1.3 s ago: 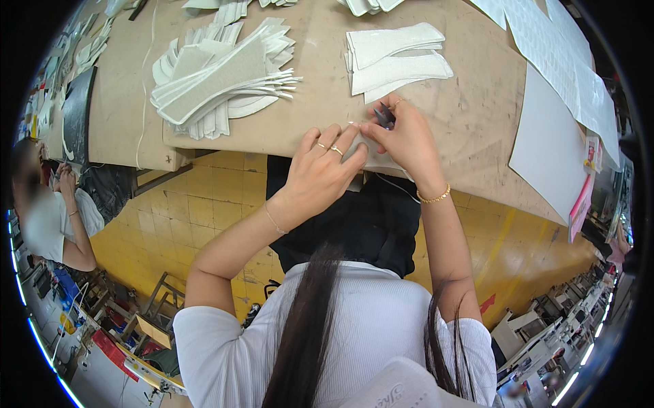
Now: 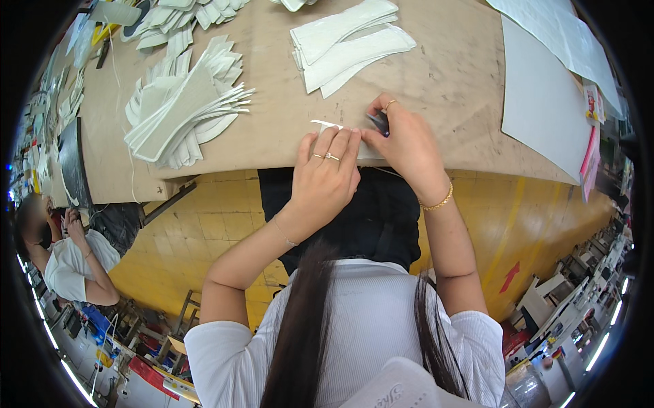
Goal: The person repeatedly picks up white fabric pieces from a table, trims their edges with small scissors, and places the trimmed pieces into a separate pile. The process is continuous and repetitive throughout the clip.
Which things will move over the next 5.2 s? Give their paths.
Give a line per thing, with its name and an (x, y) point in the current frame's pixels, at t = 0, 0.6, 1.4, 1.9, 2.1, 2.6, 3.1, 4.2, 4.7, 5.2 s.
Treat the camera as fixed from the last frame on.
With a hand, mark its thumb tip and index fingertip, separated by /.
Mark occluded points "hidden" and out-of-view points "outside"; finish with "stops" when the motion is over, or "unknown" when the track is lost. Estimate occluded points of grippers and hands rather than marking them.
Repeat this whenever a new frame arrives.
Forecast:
off-white fabric piece: (366, 146) (369, 148) (365, 147) (364, 150) (367, 149) (353, 152) (353, 153) (353, 154) (359, 150) (358, 151)
small dark thread snips: (379, 122) (437, 133) (432, 131) (429, 133) (439, 147) (433, 147) (417, 160) hidden hidden (413, 142)
thin white edging tape: (353, 130) (395, 138) (399, 137) (401, 137) (416, 141) (404, 133) (397, 133) (393, 131) (391, 129) (390, 113)
left hand: (349, 166)/(355, 131) (348, 164)/(362, 137) (378, 178)/(391, 141) (389, 177)/(406, 148) (384, 178)/(407, 156) (368, 169)/(385, 144) (369, 169)/(387, 144) (369, 164)/(385, 144) (367, 145)/(380, 119) (353, 143)/(363, 121)
right hand: (367, 131)/(378, 112) (413, 139)/(426, 126) (411, 136)/(422, 121) (414, 135)/(425, 123) (424, 147)/(432, 137) (415, 147)/(423, 140) (409, 161)/(410, 143) (411, 157)/(405, 141) (413, 161)/(402, 141) (404, 138)/(405, 123)

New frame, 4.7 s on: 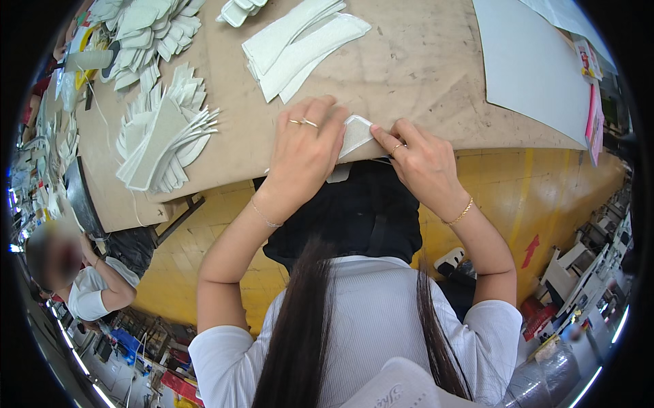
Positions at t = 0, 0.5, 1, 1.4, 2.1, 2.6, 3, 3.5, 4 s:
off-white fabric piece: (332, 148) (332, 148) (339, 147) (336, 151) (335, 152) (335, 152) (309, 141) (314, 141) (308, 139)
small dark thread snips: hidden (388, 129) (386, 150) (358, 168) (351, 169) (353, 169) (347, 166) hidden hidden
thin white edging tape: (363, 119) (358, 104) (350, 120) (340, 124) (341, 128) (339, 131) (319, 130) (321, 130) (324, 133)
left hand: (339, 141)/(347, 112) (326, 141)/(331, 117) (330, 147)/(333, 122) (323, 149)/(333, 122) (322, 142)/(335, 115) (312, 157)/(331, 130) (293, 147)/(294, 116) (304, 157)/(310, 127) (319, 166)/(321, 134)
right hand: (392, 148)/(377, 130) (377, 127)/(375, 111) (373, 148)/(368, 131) (353, 168)/(346, 141) (353, 168)/(341, 139) (355, 165)/(344, 144) (350, 157)/(332, 140) (357, 153)/(331, 136) (355, 154)/(338, 136)

